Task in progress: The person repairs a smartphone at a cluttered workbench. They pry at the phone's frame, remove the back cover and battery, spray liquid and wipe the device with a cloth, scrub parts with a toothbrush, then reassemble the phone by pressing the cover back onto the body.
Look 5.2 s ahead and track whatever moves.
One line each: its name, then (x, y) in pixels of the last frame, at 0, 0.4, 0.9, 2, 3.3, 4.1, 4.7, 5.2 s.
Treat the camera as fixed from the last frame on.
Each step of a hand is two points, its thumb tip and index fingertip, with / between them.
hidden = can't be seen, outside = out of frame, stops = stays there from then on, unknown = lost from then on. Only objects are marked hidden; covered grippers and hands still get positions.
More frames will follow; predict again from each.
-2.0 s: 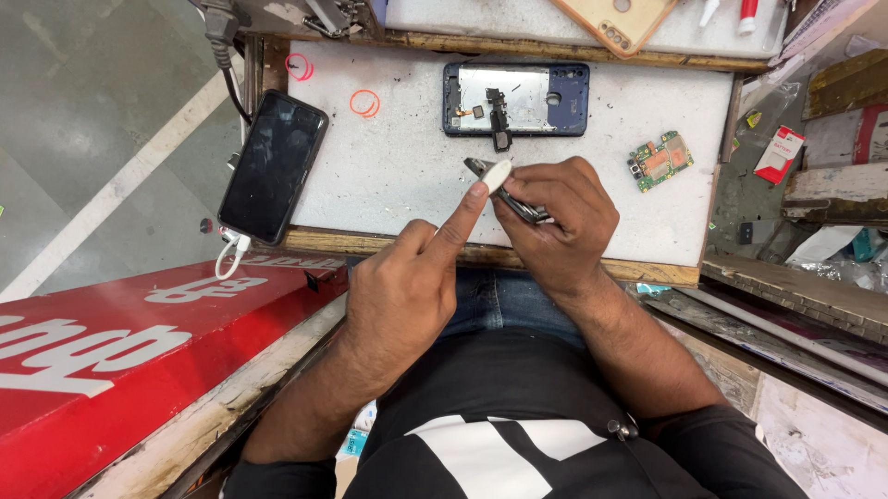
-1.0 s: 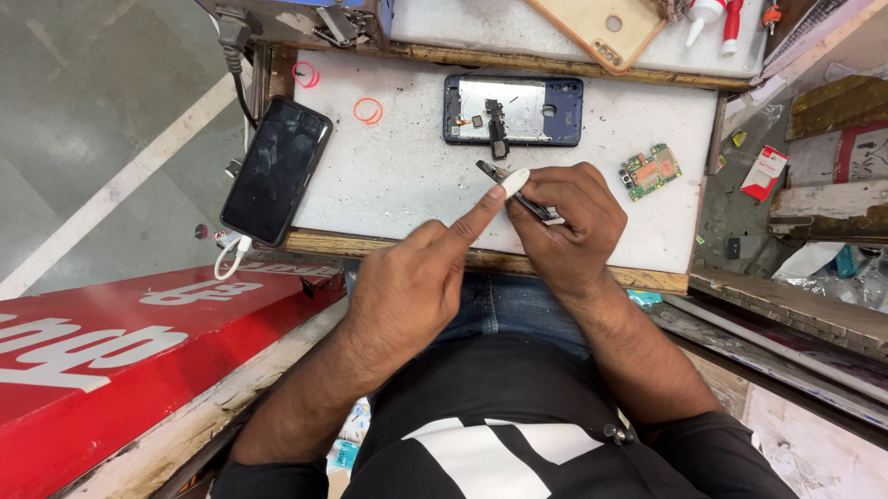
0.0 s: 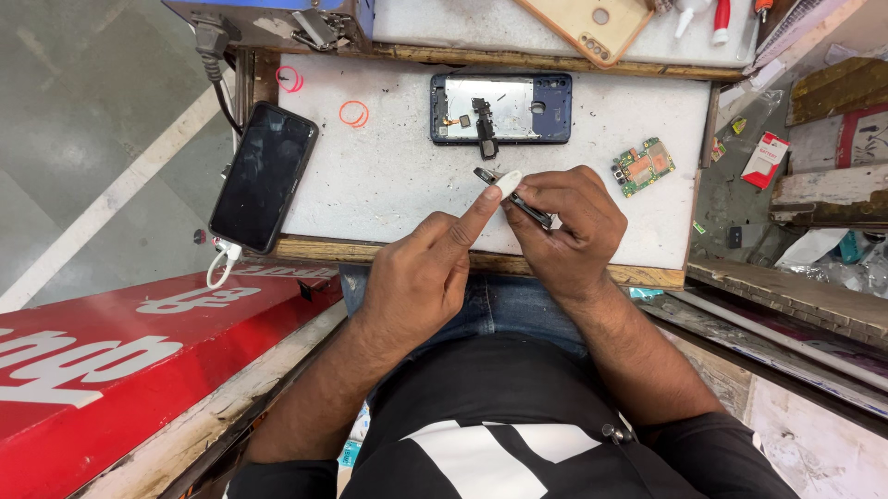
white toothbrush: (505, 184) (509, 188) (491, 182) (498, 171) (480, 210) (507, 194) (507, 195) (513, 185)
left hand: (464, 247)/(492, 194) (456, 250)/(499, 199) (468, 268)/(488, 199) (458, 249)/(490, 183) (482, 250)/(483, 187) (493, 236)/(496, 187) (474, 233)/(496, 187) (466, 238)/(504, 194)
right hand: (500, 197)/(524, 198) (496, 197)/(520, 200) (487, 194)/(505, 197) (492, 194)/(512, 192) (506, 204)/(531, 203) (500, 209)/(525, 206) stops

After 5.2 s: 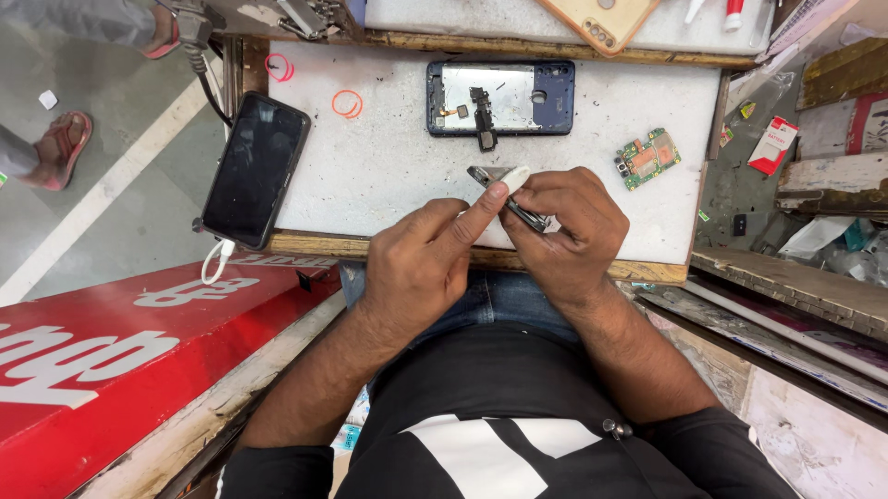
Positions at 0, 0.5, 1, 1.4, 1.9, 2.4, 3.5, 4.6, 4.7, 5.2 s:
white toothbrush: (512, 180) (511, 185) (501, 183) (501, 185) (500, 188) (504, 188) (493, 212) (504, 240) (513, 224) (536, 254)
phone frame with battery: (515, 205) (511, 207) (511, 204) (509, 202) (509, 204) (508, 207) (521, 209) (584, 195) (599, 179) (649, 163)
left hand: (464, 233)/(502, 191) (462, 234)/(497, 192) (472, 232)/(485, 186) (458, 235)/(483, 187) (455, 235)/(482, 187) (459, 246)/(494, 200) (473, 252)/(484, 187) (525, 266)/(526, 254) (521, 243)/(525, 214) (510, 265)/(562, 230)
right hand: (500, 201)/(522, 201) (492, 201)/(519, 206) (496, 200)/(520, 202) (494, 198)/(520, 202) (492, 202)/(520, 204) (491, 200)/(517, 207) (508, 207)/(534, 213) (652, 222)/(566, 171) (636, 183)/(577, 146) (705, 179)/(630, 140)

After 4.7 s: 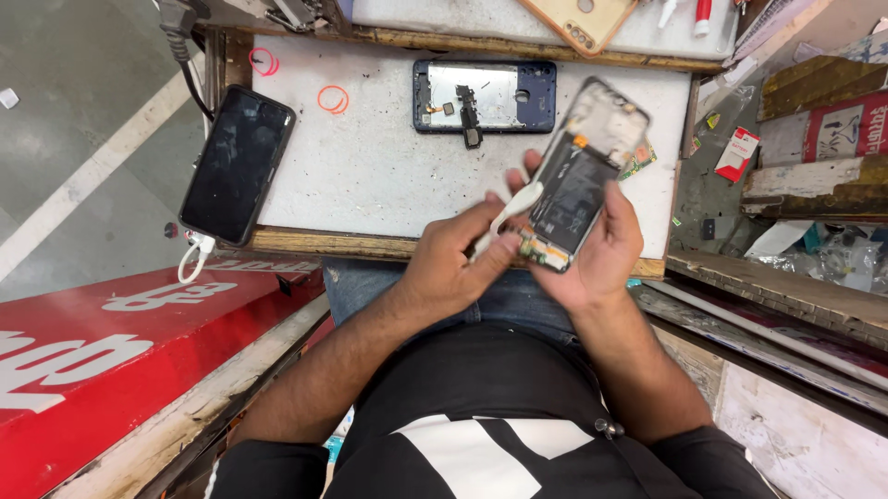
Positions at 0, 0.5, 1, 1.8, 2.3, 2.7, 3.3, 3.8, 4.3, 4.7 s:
white toothbrush: (499, 219) (522, 249) (546, 201) (462, 196) (358, 111) (305, 121) stops
phone frame with battery: (581, 176) (628, 159) (638, 157) (572, 184) (555, 188) (525, 153) (519, 151) (505, 177) (491, 189) (492, 192)
left hand: (507, 238)/(510, 210) (496, 262)/(547, 225) (498, 256)/(543, 219) (455, 217)/(460, 172) (363, 142)/(351, 103) (482, 222)/(486, 177) (471, 214)/(482, 179) (405, 188)/(405, 167) (382, 166)/(375, 144) (431, 155)/(425, 145)
right hand: (617, 179)/(559, 144) (681, 174)/(611, 138) (698, 168)/(634, 133) (607, 184)/(534, 157) (576, 181)/(520, 159) (561, 192)/(583, 127) (547, 177)/(537, 161) (548, 159)/(535, 144) (522, 177)/(516, 156) (510, 223)/(513, 178)

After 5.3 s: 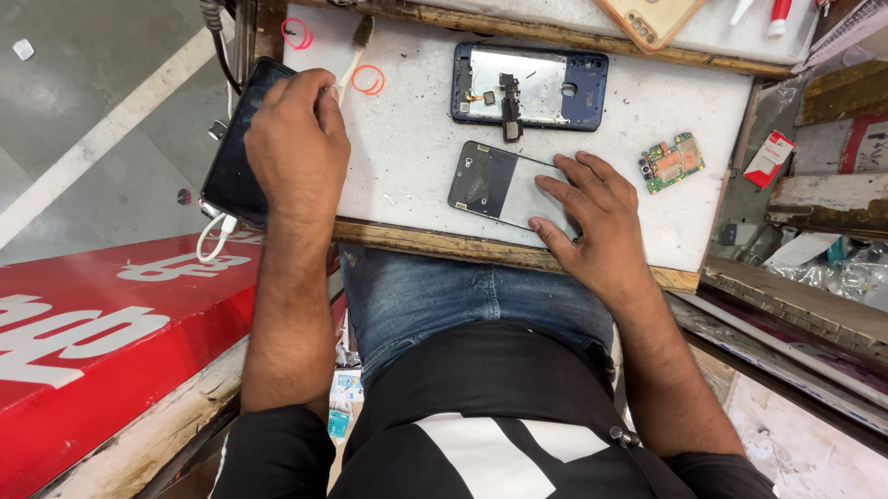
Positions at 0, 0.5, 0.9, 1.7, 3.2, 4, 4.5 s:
white toothbrush: (343, 86) (415, 106) (433, 163) (433, 179) (378, 157) stops
left hand: (333, 93)/(326, 78) (394, 149)/(384, 116) (406, 208)/(428, 166) (408, 224)/(421, 181) outside (459, 161)/(456, 140) (463, 160)/(461, 142)
right hand: (531, 226)/(539, 182) (517, 237)/(524, 187) (517, 239)/(524, 189) (516, 239)/(521, 191) (515, 240)/(525, 195) (509, 249)/(522, 199) (511, 249)/(522, 199)

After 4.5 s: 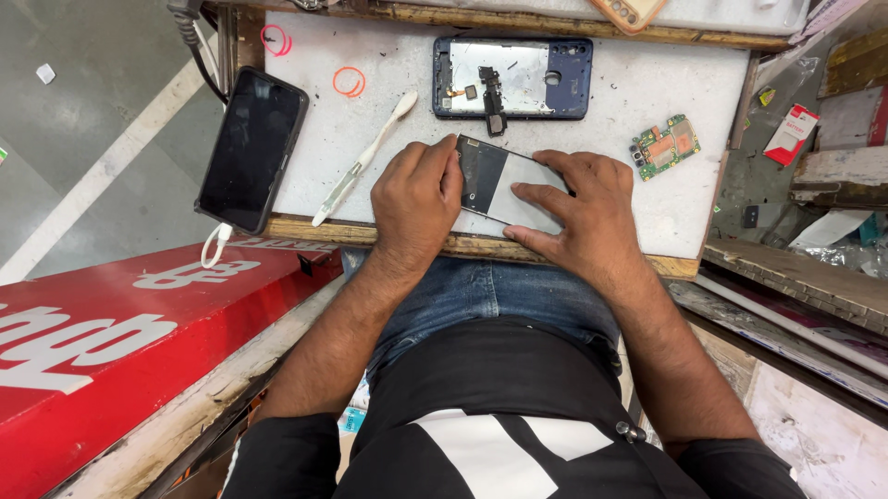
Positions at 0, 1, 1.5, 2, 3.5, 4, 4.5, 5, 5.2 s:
small metal razor blade: hidden hidden hidden hidden hidden hidden (403, 144) (443, 159) (428, 152)
left hand: (456, 155)/(452, 137) (457, 155)/(453, 136) (454, 154)/(452, 137) (457, 156)/(457, 138) (456, 153)/(454, 138) (459, 154)/(457, 140) (400, 155)/(393, 143) (443, 170)/(437, 155) (464, 159)/(458, 145)
right hand: (509, 242)/(518, 191) (510, 240)/(519, 190) (509, 240)/(519, 191) (510, 240)/(520, 189) (508, 238)/(520, 190) (508, 237)/(519, 189) (503, 222)/(513, 184) (505, 201)/(509, 162) (536, 197)/(545, 168)

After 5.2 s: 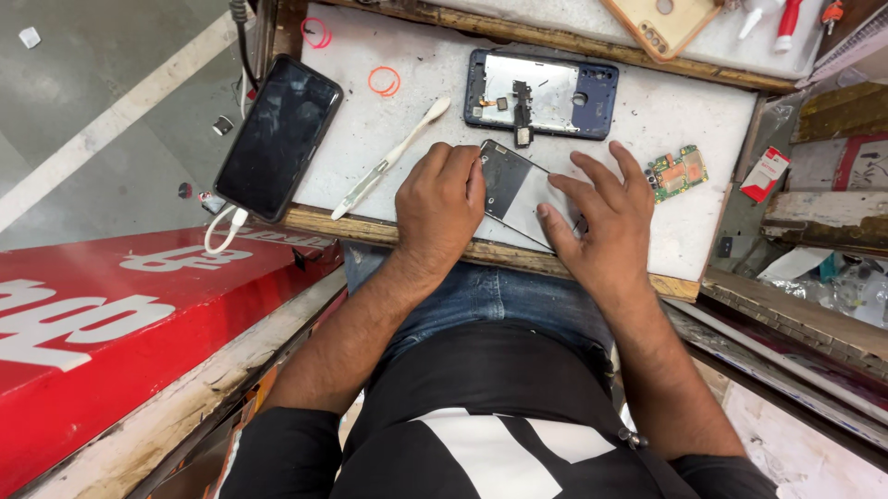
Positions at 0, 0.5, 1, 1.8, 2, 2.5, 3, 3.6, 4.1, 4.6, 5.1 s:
white toothbrush: (391, 158) (391, 158) (391, 158) (584, 241) (573, 172) (564, 217) (586, 250) (518, 109) (569, 142) (554, 146) (481, 132)
phone frame with battery: (529, 195) (545, 208) (534, 204) (589, 142) (601, 135) (654, 106) (678, 107) (606, 166) (589, 184) (578, 201) (602, 195)
small metal razor blade: (449, 156) (415, 135) (379, 113) stops
left hand: (478, 166)/(475, 153) (524, 203)/(523, 197) (392, 125)/(374, 91) (522, 222)/(561, 200) (518, 202)/(545, 181) (515, 230)/(527, 204) (539, 253)/(557, 226) (502, 133)/(497, 106) (537, 147)/(513, 135) (513, 152)/(486, 138) (470, 140)/(442, 136)
right hand: (544, 210)/(555, 182) (597, 207)/(593, 160) (547, 233)/(564, 162) (698, 137)/(597, 107) (692, 136)/(588, 116) (714, 131)/(630, 85) (735, 143)/(661, 83) (671, 174)/(582, 140) (653, 188)/(569, 160) (639, 201)/(571, 168) (664, 200)/(581, 172)

